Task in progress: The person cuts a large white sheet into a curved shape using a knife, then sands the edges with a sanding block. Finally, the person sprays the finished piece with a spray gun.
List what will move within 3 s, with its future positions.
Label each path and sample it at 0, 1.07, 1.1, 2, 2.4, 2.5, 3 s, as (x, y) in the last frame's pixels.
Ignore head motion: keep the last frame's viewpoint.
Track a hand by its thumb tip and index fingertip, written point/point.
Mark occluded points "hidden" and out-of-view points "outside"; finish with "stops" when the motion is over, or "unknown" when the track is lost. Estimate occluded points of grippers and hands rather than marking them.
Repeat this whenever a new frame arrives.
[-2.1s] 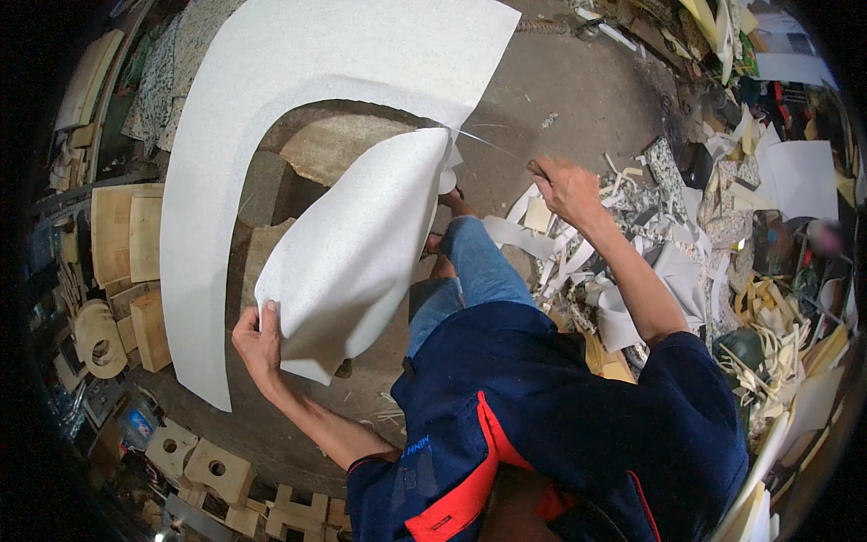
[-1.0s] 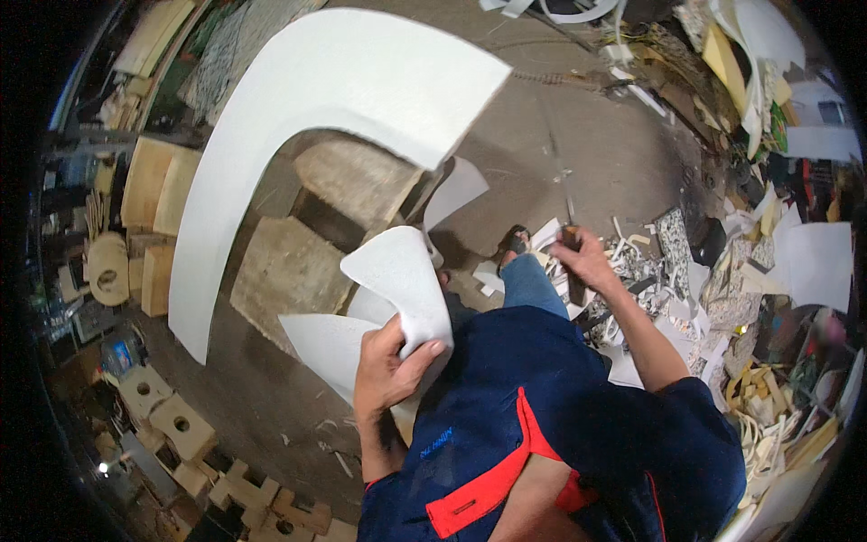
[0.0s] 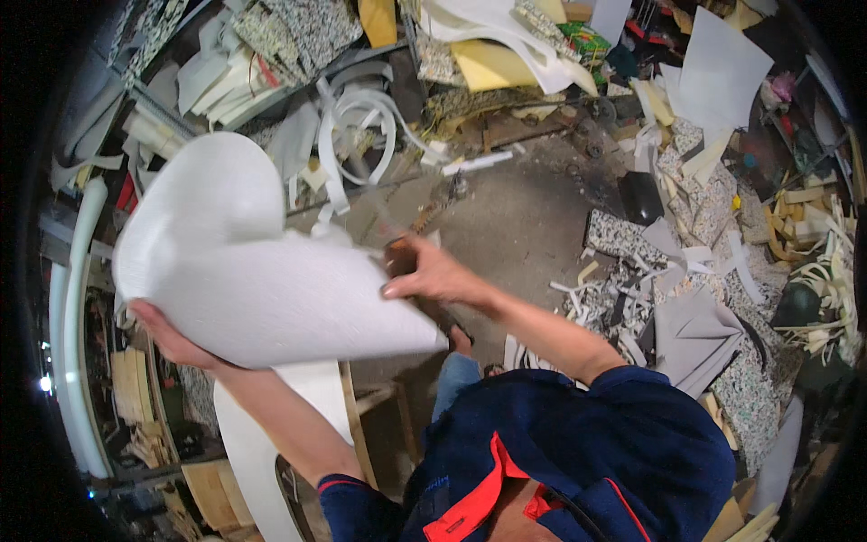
long knife with wooden handle: (394, 241) hidden hidden (601, 130) (422, 152) (381, 170) (272, 362)
floppy white foam sheet: (264, 278) (582, 116) (580, 109) (478, 18) stops
left hand: (132, 301)/(146, 260) (531, 101)/(534, 109) (536, 91)/(542, 100) (497, 161)/(490, 165) (427, 346)/(429, 354) (457, 371)/(463, 378) (561, 372)/(564, 367)
right hand: (381, 297)/(387, 224) (585, 67)/(592, 73) (588, 64)/(595, 71) (601, 142)/(605, 146) (458, 145)/(452, 139) (416, 169)/(409, 163) (299, 345)/(287, 335)

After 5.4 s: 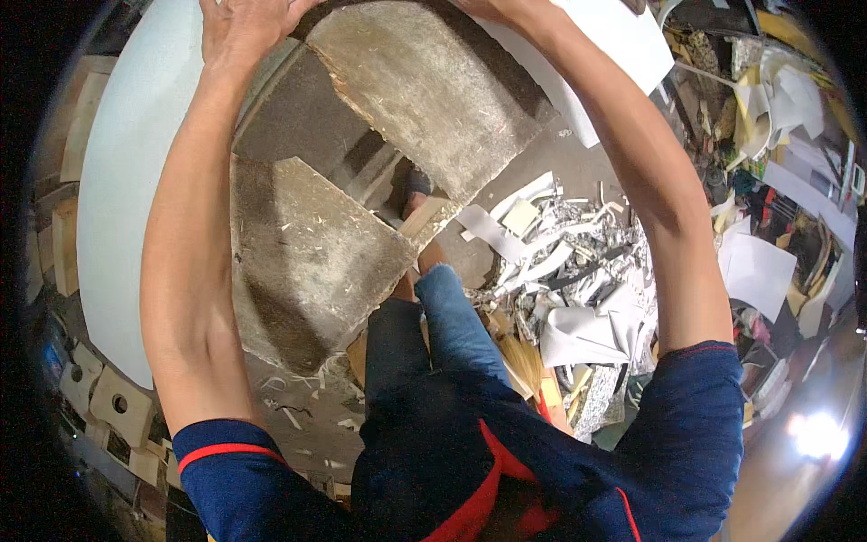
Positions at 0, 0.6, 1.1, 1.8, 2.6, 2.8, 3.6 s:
left hand: outside outside outside (231, 112)/(169, 83) (184, 183)/(140, 154) (179, 204)/(129, 178) (165, 229)/(122, 205)
right hand: outside (556, 86)/(596, 48) outside outside (248, 93)/(211, 35) (181, 168)/(142, 122) (183, 179)/(125, 148)

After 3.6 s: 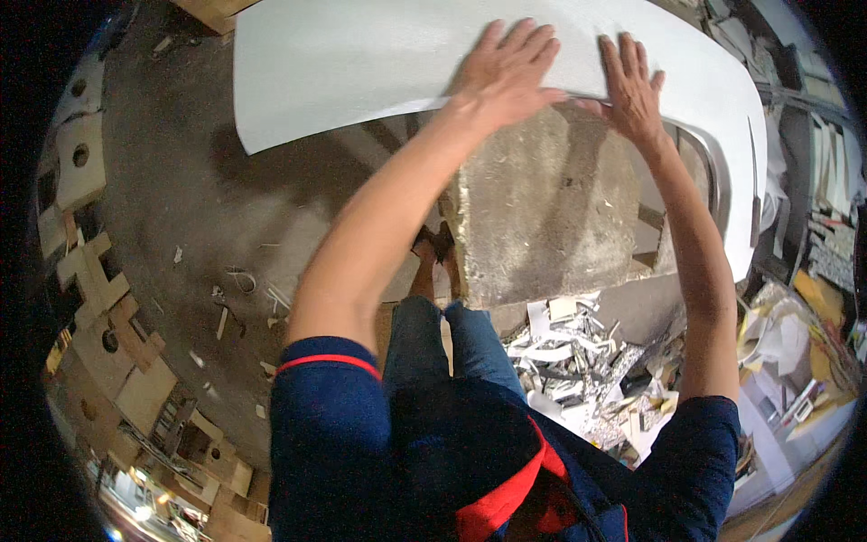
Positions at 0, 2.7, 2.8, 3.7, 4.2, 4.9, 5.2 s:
left hand: (549, 98)/(551, 38) (275, 131)/(295, 120) (279, 133)/(295, 124) (375, 103)/(355, 37) (569, 111)/(582, 49) (552, 96)/(579, 45) (549, 94)/(575, 43)
right hand: (573, 95)/(600, 36) (294, 126)/(282, 48) (294, 130)/(283, 52) unknown

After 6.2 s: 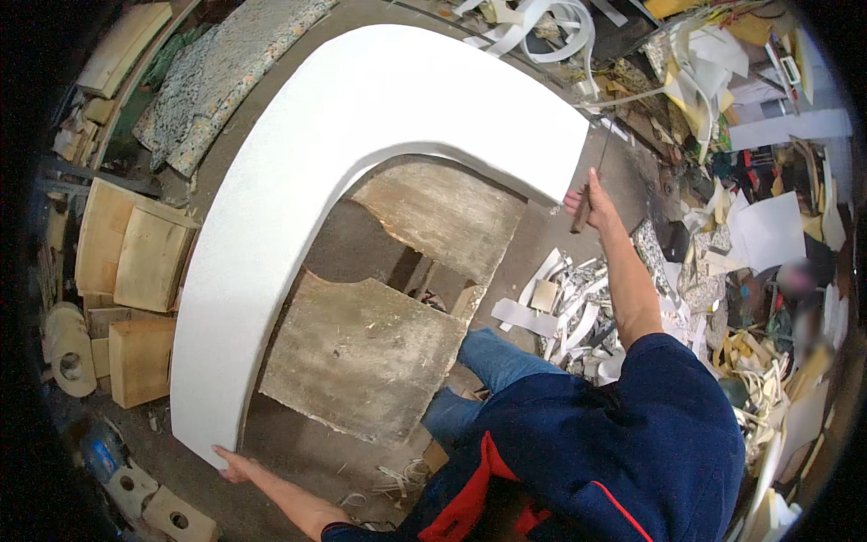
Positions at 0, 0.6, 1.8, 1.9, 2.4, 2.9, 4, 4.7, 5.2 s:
long knife with wooden handle: (596, 176) (565, 207) hidden hidden hidden (251, 497) (285, 515) (285, 520) (284, 502)
curved white foam-covered panel: (318, 122) (303, 140) (338, 271) (319, 325) (309, 361) (307, 394) (285, 425) (347, 189) (347, 189)
left hand: (211, 444)/(220, 469) (211, 461)/(220, 459) (278, 521)/(290, 508) (282, 520)/(290, 507) (279, 523)/(301, 521) (293, 526)/(307, 524) (287, 533)/(291, 533) (289, 535)/(289, 530) outside
right hand: (590, 167)/(576, 185) (567, 159)/(559, 161) unknown

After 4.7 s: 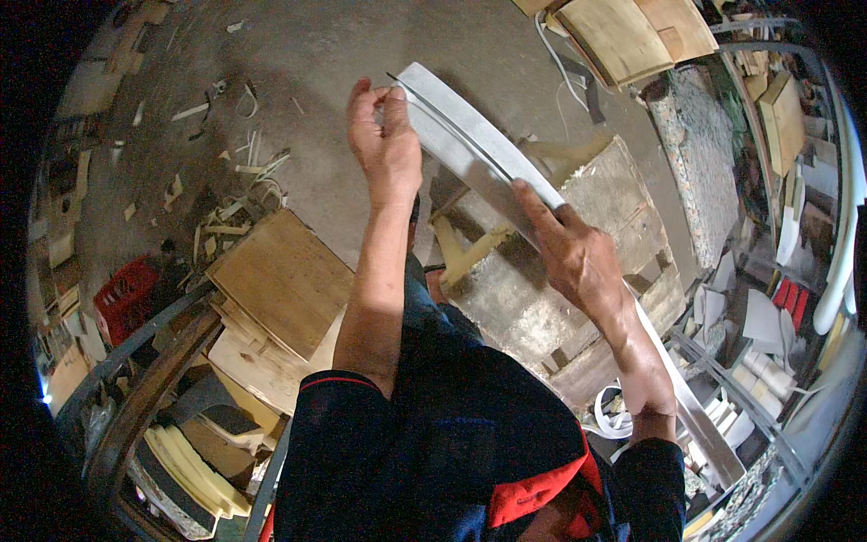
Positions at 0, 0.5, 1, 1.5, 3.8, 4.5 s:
long knife with wooden handle: (488, 160) (518, 186) (543, 217) (566, 240) (618, 309) (613, 307)
curved white foam-covered panel: (545, 210) (545, 210) (545, 210) (545, 210) (545, 210) (632, 342)
thin white foam strip: (413, 103) (404, 110) (402, 120) (388, 124) (189, 277) hidden
left hand: (392, 92)/(392, 91) (362, 99)/(358, 89) (332, 103)/(326, 92) (291, 97)/(285, 81) (185, 223)/(169, 193) (556, 239)/(559, 234)
right hand: (552, 234)/(525, 187) (577, 266)/(554, 218) (593, 295)/(578, 256) (605, 309)/(592, 274) (636, 358)/(636, 335) (634, 358)/(632, 331)

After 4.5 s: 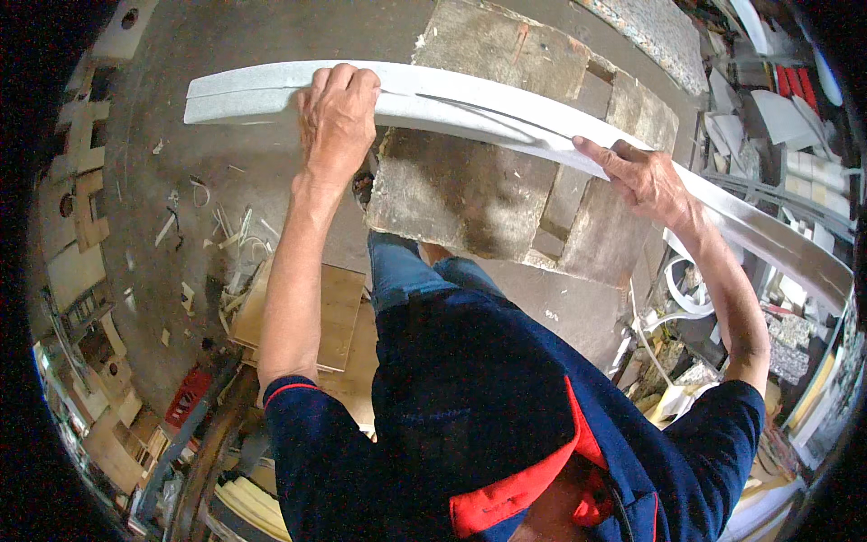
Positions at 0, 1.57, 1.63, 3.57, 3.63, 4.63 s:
long knife with wooden handle: (531, 125) (667, 301) (667, 298) (700, 202) (701, 202) (695, 193)
curved white foam-covered panel: (535, 125) (631, 164) (625, 162) stops
left hand: (373, 93)/(371, 87) (525, 161)/(548, 102) (526, 160)/(548, 100) (619, 204)/(624, 172) (619, 203)/(624, 172) (617, 197)/(623, 166)
right hand: (614, 174)/(572, 135) (632, 354)/(650, 340) (631, 361)/(648, 346) (757, 242)/(725, 207) (756, 242)/(726, 207) (753, 226)/(718, 195)

